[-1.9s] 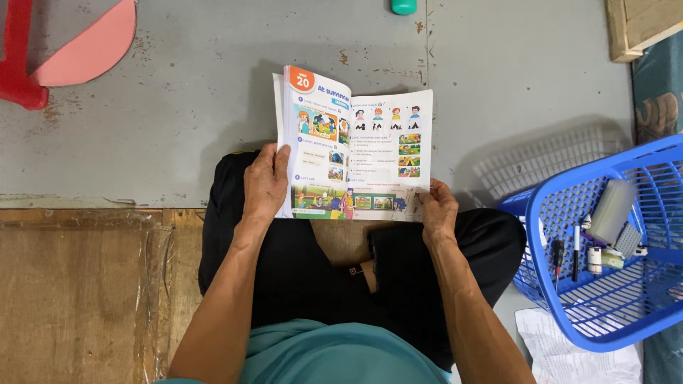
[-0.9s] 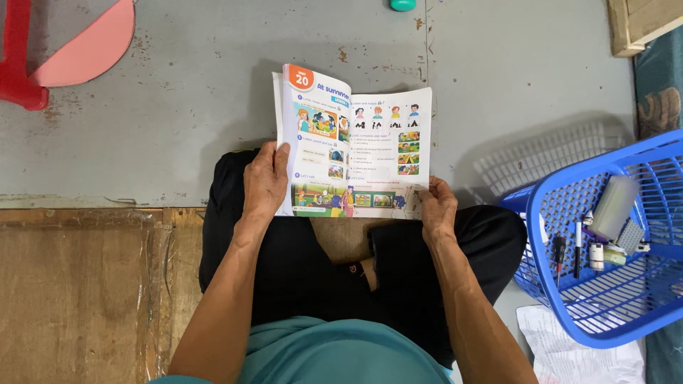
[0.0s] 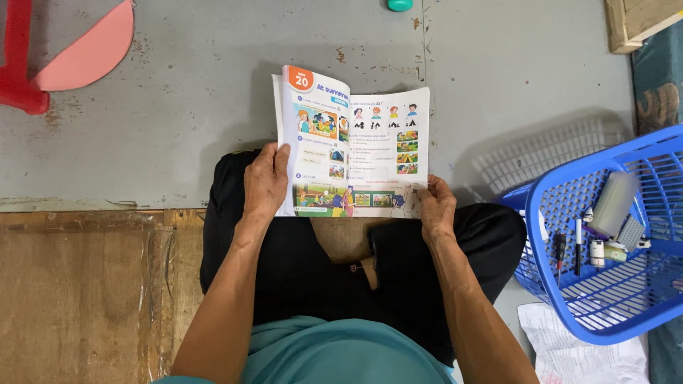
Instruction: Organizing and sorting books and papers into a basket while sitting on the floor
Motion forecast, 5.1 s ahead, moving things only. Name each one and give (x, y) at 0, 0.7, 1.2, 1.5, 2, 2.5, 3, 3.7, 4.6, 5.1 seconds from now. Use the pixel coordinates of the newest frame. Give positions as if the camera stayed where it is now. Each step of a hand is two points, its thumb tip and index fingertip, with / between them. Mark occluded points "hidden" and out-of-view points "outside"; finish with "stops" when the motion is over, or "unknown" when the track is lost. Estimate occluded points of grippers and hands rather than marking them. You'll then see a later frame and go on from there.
Tieng Anh 4 textbook: (350, 147) (350, 147) (349, 147) (352, 148) (368, 148) (363, 154) (364, 151) (385, 170) (385, 170) (401, 156)
left hand: (284, 147)/(285, 155) (283, 146)/(285, 155) (284, 147)/(286, 156) (286, 147)/(288, 156) (328, 144)/(327, 146) (316, 150)/(321, 157) (330, 153)/(328, 155) (364, 181)/(354, 176) unknown
right hand: (418, 192)/(416, 179) (418, 191)/(417, 179) (418, 191)/(417, 177) (418, 191)/(418, 177) (444, 173)/(423, 173) (443, 173)/(421, 174) (436, 172)/(418, 176) (414, 199)/(413, 190) (432, 192)/(435, 184) (428, 184)/(438, 177)

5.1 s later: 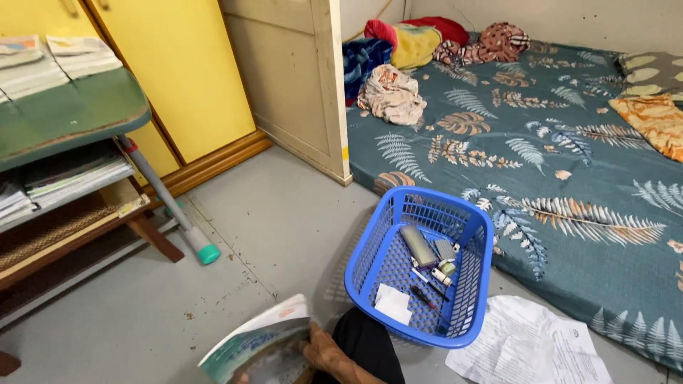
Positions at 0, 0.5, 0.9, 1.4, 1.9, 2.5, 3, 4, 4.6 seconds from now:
Tieng Anh 4 textbook: (261, 346) (246, 343) outside outside outside outside outside hidden hidden
blue plastic basket: (419, 265) (419, 265) (419, 265) (419, 265) (419, 265) (419, 265) (419, 265) (415, 268) (306, 228)
right hand: (294, 345)/(302, 333) (294, 339)/(299, 346) (284, 372)/(281, 367) (95, 328)/(110, 286) (6, 222)/(13, 202) outside outside (452, 334)/(466, 324) (364, 283)/(367, 267)

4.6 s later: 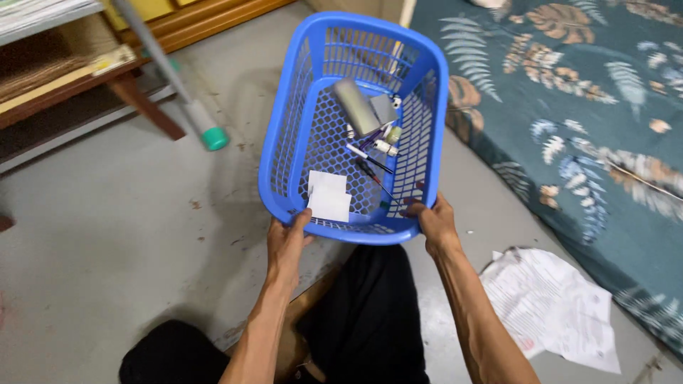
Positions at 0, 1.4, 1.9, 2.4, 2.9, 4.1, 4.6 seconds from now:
blue plastic basket: (354, 130) (312, 28) (318, 64) stops
crumpled white papers with red stamp: (550, 307) (550, 307) (550, 307) (514, 303) (536, 320) (525, 299) (446, 276)
left hand: (310, 204)/(296, 201) (314, 92)/(285, 83) (378, 226)/(365, 216) (438, 284)/(434, 268) (438, 280)/(434, 267) (447, 276)/(441, 266) (460, 214)/(417, 224)
right hand: (408, 207)/(413, 190) (350, 93)/(360, 75) (481, 292)/(492, 284) (515, 326)/(526, 334) (522, 348)/(519, 357) (495, 281)/(490, 292) (494, 296)/(492, 276)

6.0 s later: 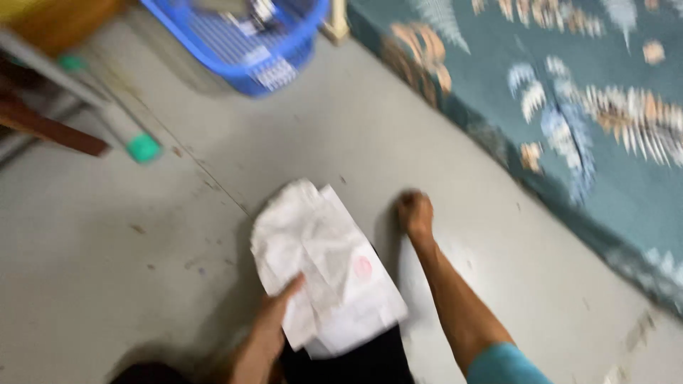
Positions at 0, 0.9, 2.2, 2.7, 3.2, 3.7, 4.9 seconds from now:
crumpled white papers with red stamp: (326, 272) (259, 284) (225, 343) (208, 359) (211, 359) (220, 368) outside
left hand: (303, 280)/(303, 282) (229, 312)/(234, 290) (158, 342)/(155, 335) (97, 375)/(88, 368) (77, 329)/(90, 320) (105, 329)/(118, 323) (116, 382)/(130, 329)
right hand: (403, 208)/(402, 208) (273, 186)/(276, 213) (220, 278)/(233, 292) (228, 281)/(238, 290) (208, 295)/(215, 297) (204, 300)/(213, 301) (146, 324)/(176, 333)

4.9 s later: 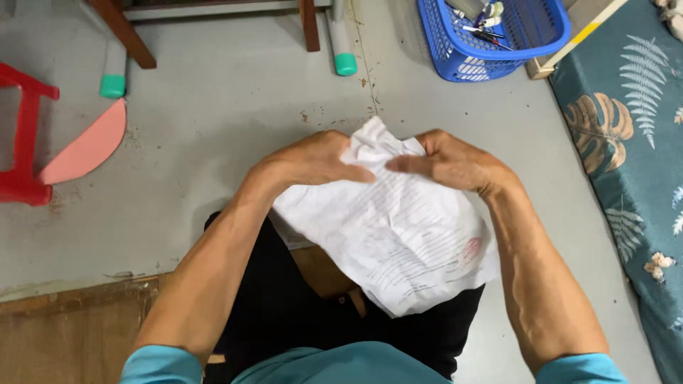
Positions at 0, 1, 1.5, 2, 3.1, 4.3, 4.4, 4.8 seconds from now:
crumpled white papers with red stamp: (395, 224) (345, 128) (330, 167) (329, 167) (329, 166) (331, 196) (334, 195) (343, 170)
left hand: (375, 176)/(367, 158) (333, 171)/(324, 174) (314, 213)/(303, 221) (308, 212)/(304, 220) (306, 211)/(306, 218) (323, 201)/(310, 204) (321, 197)/(309, 199) (324, 168)/(318, 174)
right hand: (389, 160)/(403, 178) (375, 185)/(383, 183) (367, 217)/(365, 211) (367, 213)/(366, 209) (368, 221)/(368, 217) (369, 217)/(371, 218) (374, 215)/(376, 217) (385, 213)/(383, 210)

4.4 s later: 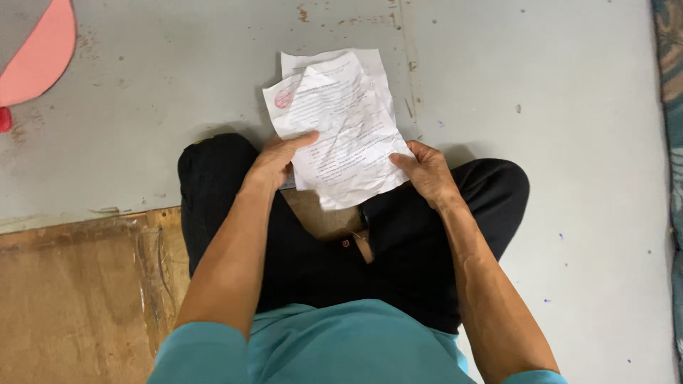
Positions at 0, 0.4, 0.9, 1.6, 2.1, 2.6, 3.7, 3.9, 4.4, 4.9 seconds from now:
crumpled white papers with red stamp: (339, 128) (350, 96) (355, 100) (354, 100) (355, 99) (354, 99) (346, 92) (335, 100) (334, 102) (339, 98)
left hand: (322, 130)/(309, 131) (324, 93)/(316, 101) (330, 82)/(323, 97) (332, 82)/(324, 99) (332, 84)/(323, 103) (332, 84)/(325, 102) (323, 86)/(317, 107) (312, 95)/(307, 110) (294, 110)/(290, 111) (295, 91)/(294, 108)
right hand: (388, 155)/(390, 157) (402, 155)/(400, 151) (408, 158)/(405, 148) (407, 156)/(404, 146) (409, 155)/(404, 146) (412, 154)/(405, 146) (407, 149)/(402, 141) (394, 142)/(391, 139) (381, 142)/(384, 140) (369, 141)/(375, 144)

